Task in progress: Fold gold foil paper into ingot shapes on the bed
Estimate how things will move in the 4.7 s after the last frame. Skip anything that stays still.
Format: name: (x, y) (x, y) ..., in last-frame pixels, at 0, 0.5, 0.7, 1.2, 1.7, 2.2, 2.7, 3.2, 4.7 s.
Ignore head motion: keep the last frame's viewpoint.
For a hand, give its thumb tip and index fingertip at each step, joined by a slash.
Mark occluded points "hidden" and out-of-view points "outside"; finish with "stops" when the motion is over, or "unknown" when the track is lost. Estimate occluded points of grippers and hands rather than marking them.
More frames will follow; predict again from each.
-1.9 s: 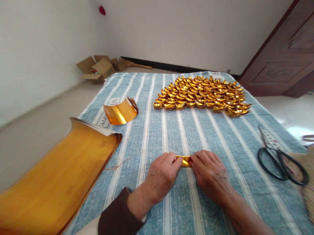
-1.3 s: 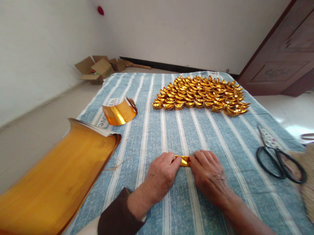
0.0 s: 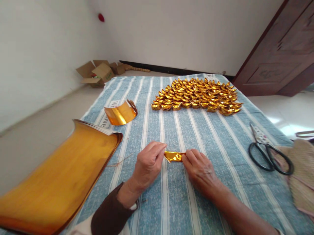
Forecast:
small folded gold foil piece: (175, 157) (179, 157) (179, 157) (177, 158) (179, 157) stops
left hand: (164, 150)/(170, 149) (172, 166)/(179, 160) (171, 167)/(178, 160) (170, 169)/(176, 161) (171, 167)/(180, 160) (177, 168)/(183, 160) stops
right hand: (186, 160)/(184, 163) (186, 160)/(183, 164) (186, 162)/(183, 163) (186, 163)/(184, 163) (185, 162)/(183, 163) (190, 167)/(182, 159) (194, 170)/(182, 160) (196, 169)/(183, 165) (185, 172)/(180, 159)

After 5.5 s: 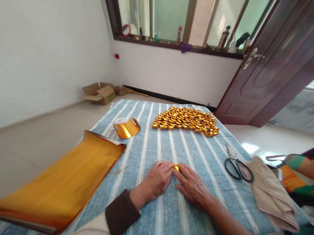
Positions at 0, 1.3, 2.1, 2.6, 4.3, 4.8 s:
small folded gold foil piece: (176, 168) (177, 167) (179, 162) (174, 161) (168, 164) (169, 164)
left hand: (172, 176)/(177, 171) (172, 167)/(172, 167) (174, 164)/(176, 164) (173, 160)/(173, 164) unknown
right hand: (179, 185)/(173, 172) (181, 184)/(176, 173) (182, 165)/(180, 161) (178, 167)/(174, 169) (173, 172)/(171, 176) (172, 170)/(172, 175)

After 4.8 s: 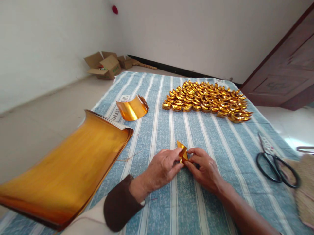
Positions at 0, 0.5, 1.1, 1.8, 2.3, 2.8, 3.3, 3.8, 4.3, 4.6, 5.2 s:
left hand: (182, 163)/(184, 151) (179, 161)/(184, 150) (179, 158)/(182, 150) (180, 159)/(183, 154) (183, 162)/(184, 156) (181, 161)/(184, 156) (180, 161)/(184, 155) (177, 157)/(184, 153) (177, 148)/(179, 146) (180, 145)/(180, 141) (183, 147)/(180, 145)

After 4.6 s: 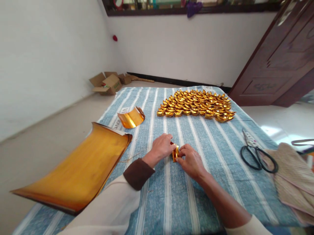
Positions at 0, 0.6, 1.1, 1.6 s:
small folded gold foil piece: (175, 153) (172, 148) (162, 141) (161, 142)
left hand: (174, 146)/(173, 142) (174, 147)/(172, 145) (164, 141)/(161, 146) (163, 140)/(161, 146)
right hand: (178, 158)/(178, 160) (176, 157)/(178, 160) (165, 149)/(167, 151) (164, 150)/(165, 151)

